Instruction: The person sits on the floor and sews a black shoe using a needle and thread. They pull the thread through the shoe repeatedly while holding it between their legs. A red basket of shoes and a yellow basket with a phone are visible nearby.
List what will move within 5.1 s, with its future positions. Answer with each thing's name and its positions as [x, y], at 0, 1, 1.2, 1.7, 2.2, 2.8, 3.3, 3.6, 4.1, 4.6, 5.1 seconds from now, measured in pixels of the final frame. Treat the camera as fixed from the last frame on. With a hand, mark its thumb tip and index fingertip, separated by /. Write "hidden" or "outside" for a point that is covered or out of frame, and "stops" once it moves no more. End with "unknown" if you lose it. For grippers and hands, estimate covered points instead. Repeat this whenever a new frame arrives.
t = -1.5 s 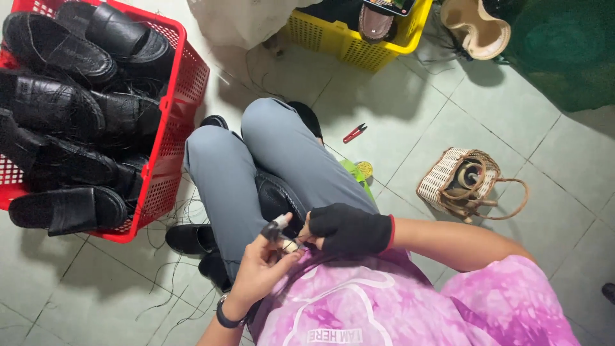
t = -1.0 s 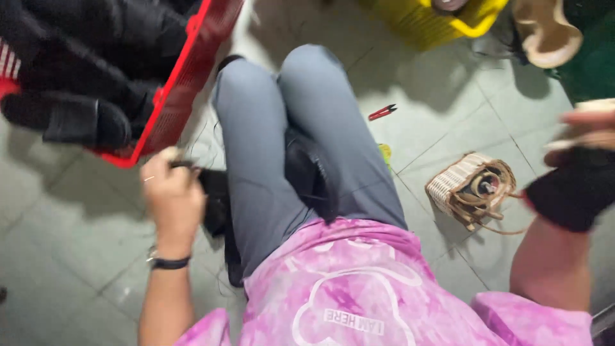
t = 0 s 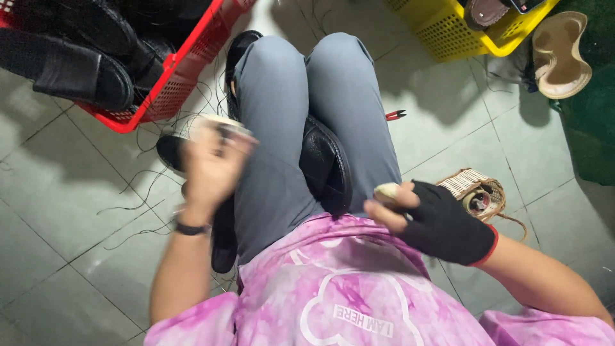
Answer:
black leather slide sandal: [326, 165] [328, 163] [333, 161] [319, 166] [336, 162] [324, 168] [340, 167] [330, 175] [329, 170] [330, 164] [330, 162]
sewing awl needle: hidden [346, 193] [355, 191] hidden hidden [385, 210] [345, 194] [357, 224] [356, 208] [355, 193] [357, 194]
black sewing thread: [288, 197] [263, 179] [272, 176] [362, 197] [350, 190] [342, 200] [333, 194] [376, 159] [285, 184] [268, 176] [267, 177]
left hand: [247, 153]/[241, 144] [351, 202]/[329, 193] [342, 218]/[338, 212] [351, 209]/[345, 194] [329, 210]/[348, 180] [305, 193]/[287, 192] [335, 195]/[314, 198] [329, 162]/[337, 175] [217, 151]/[210, 138] [349, 205]/[335, 185] [352, 206]/[333, 189]
right hand: [381, 221]/[362, 205] [367, 209]/[350, 180] [371, 208]/[365, 186] [414, 224]/[378, 196] [376, 217]/[372, 188] [421, 226]/[421, 220] [371, 209]/[364, 179] [359, 203]/[356, 192] [390, 218]/[368, 200] [395, 205]/[360, 183] [395, 212]/[368, 194]

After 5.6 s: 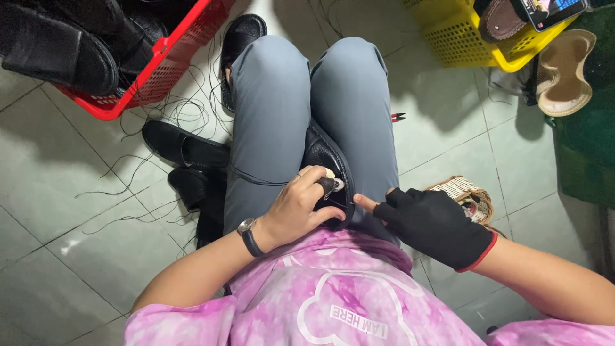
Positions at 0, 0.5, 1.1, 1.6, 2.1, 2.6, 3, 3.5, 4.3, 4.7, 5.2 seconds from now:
black leather slide sandal: [328, 168] [326, 164] [329, 170] [335, 167] [332, 173] [332, 173] [331, 180] [326, 172] [325, 160] [325, 146] [329, 159]
sewing awl needle: [353, 200] [348, 203] [353, 200] [355, 205] [359, 212] [363, 218] [364, 209] [349, 196] [353, 202] [359, 199] [352, 207]
black sewing thread: [259, 180] [257, 181] [259, 178] [272, 177] [433, 184] [385, 178] [328, 192] [283, 183] [262, 170] stops
left hand: [349, 216]/[330, 195] [346, 213]/[323, 205] [340, 212]/[336, 191] [329, 221]/[331, 201] [244, 165]/[230, 172] [328, 214]/[303, 222] [335, 169]/[334, 172] [201, 154]/[199, 137] [353, 214]/[329, 193] [357, 224]/[339, 201] [342, 222]/[341, 217]
right hand: [387, 219]/[359, 198] [367, 220]/[350, 187] [388, 223]/[371, 201] [371, 220]/[355, 215] [545, 171]/[543, 183] [370, 205]/[355, 182] [355, 204]/[342, 184] [383, 212]/[357, 187] [378, 211]/[354, 190] [359, 220]/[361, 198] [358, 220]/[360, 206]

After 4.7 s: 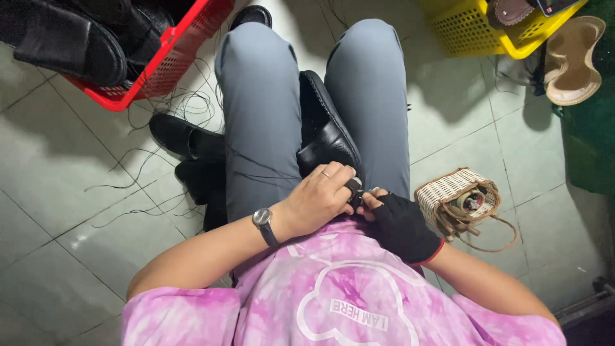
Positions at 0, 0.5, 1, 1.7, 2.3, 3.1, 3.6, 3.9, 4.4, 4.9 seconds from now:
black leather slide sandal: [327, 139] [330, 152] [323, 155] [338, 148] [326, 152] [337, 158] [329, 157] stops
sewing awl needle: [361, 192] [355, 200] [351, 202] [380, 211] [378, 214] hidden hidden [358, 216] [368, 214] [379, 217]
black sewing thread: [264, 171] [263, 167] [263, 169] [291, 166] [271, 170] [349, 216] [355, 194] [383, 162] [391, 163] [389, 168]
left hand: [359, 216]/[341, 194] [344, 215]/[343, 209] [339, 204]/[335, 186] [369, 211]/[354, 204] [337, 220]/[344, 184] [339, 229]/[345, 200] [299, 188]/[285, 178] [336, 216]/[351, 214] [353, 219]/[324, 209] [331, 194]/[303, 211]
right hand: [362, 213]/[363, 192] [361, 213]/[362, 199] [368, 223]/[357, 196] [395, 229]/[384, 208] [373, 219]/[373, 216] [358, 238]/[362, 227] [474, 185]/[471, 161] [378, 221]/[366, 208] [370, 224]/[359, 214] [385, 238]/[368, 209]

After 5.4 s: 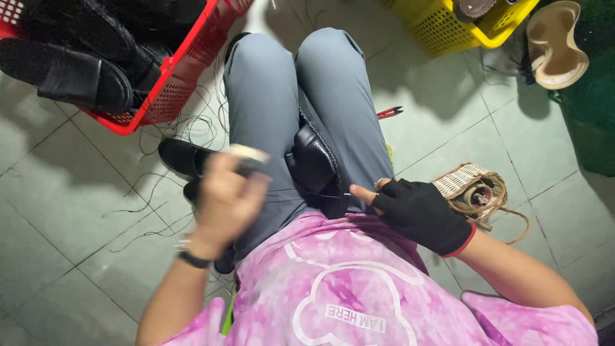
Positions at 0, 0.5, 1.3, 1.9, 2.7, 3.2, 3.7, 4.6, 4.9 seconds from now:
black leather slide sandal: [315, 156] [316, 156] [316, 151] [309, 158] [328, 146] [329, 146] [320, 141] [321, 147] [320, 148]
sewing awl needle: [349, 194] [348, 197] [347, 195] [361, 190] [380, 183] [393, 165] [392, 175] [364, 186] [361, 184]
black sewing thread: [293, 194] [255, 195] [248, 203] [298, 193] [357, 181] [381, 170] [380, 174] [354, 185] [355, 183]
left hand: [259, 176]/[247, 182] [347, 209]/[324, 194] [343, 210]/[322, 208] [342, 206]/[338, 199] [332, 188]/[324, 149] [350, 166]/[340, 130] [366, 156]/[349, 155] [356, 197]/[357, 165] [359, 188]/[359, 170]
right hand: [380, 209]/[350, 185] [382, 208]/[350, 187] [368, 205]/[356, 187] [380, 216]/[361, 195] [386, 176]/[381, 175] [399, 153]/[395, 156] [403, 158]/[394, 163] [375, 178]/[365, 191] [374, 174]/[366, 189]

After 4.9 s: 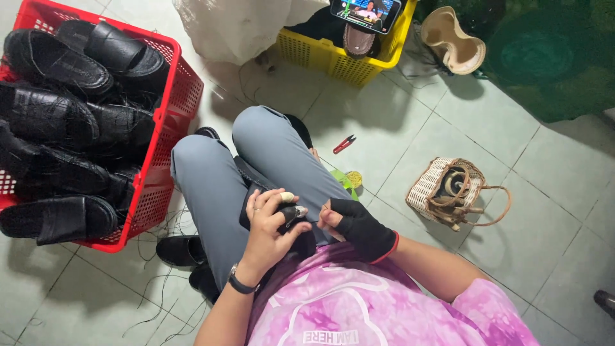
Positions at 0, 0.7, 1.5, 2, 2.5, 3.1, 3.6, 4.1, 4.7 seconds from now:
black leather slide sandal: [271, 207] [272, 205] [272, 215] [262, 217] [250, 236] [250, 237] [246, 238] [246, 236] [243, 242]
sewing awl needle: [318, 222] [312, 227] [305, 233] [294, 237] [279, 257] [284, 258] [279, 259] stops
left hand: [316, 227]/[310, 211] [324, 243]/[310, 234] [222, 272]/[217, 243] [271, 270]/[253, 247] [256, 287]/[228, 258] [267, 295]/[241, 261] [266, 300]/[243, 260] [271, 306]/[250, 271] [241, 302]/[242, 293]
right hand: [325, 209]/[325, 224] [502, 109]/[511, 107] [311, 244]/[296, 228] [297, 250]/[278, 233] [289, 272]/[265, 253] [299, 271]/[269, 263] [291, 275]/[260, 265] [289, 277]/[273, 264] [287, 267]/[270, 253]

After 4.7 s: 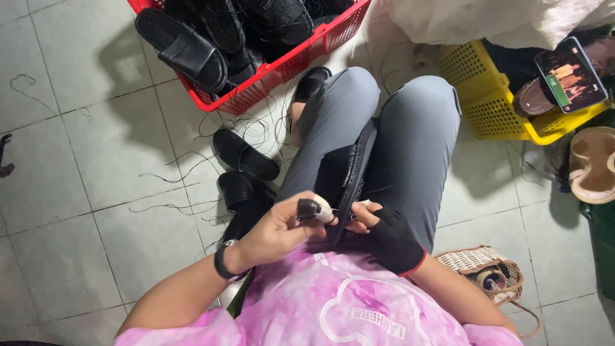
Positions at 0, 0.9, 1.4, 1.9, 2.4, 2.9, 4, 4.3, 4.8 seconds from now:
black leather slide sandal: [348, 178] [350, 169] [367, 168] [372, 168] [368, 172] [377, 172] [382, 179] stops
sewing awl needle: [350, 217] hidden hidden hidden hidden hidden [415, 231] [396, 248] hidden
black sewing thread: hidden hidden hidden hidden hidden hidden [400, 233] [387, 244] [412, 236]
left hand: [325, 224]/[333, 218] [355, 230]/[344, 225] [356, 226]/[367, 204] [366, 232]/[373, 206] [354, 224]/[352, 211] [377, 230]/[385, 193] [380, 232]/[385, 197] stops
right hand: [351, 227]/[352, 205] [360, 245]/[354, 209] [388, 251]/[382, 213] [368, 242]/[368, 224] [504, 253]/[503, 255] [436, 233]/[444, 212] [410, 247]/[412, 242] [399, 266]/[391, 259] [429, 249]/[426, 243]

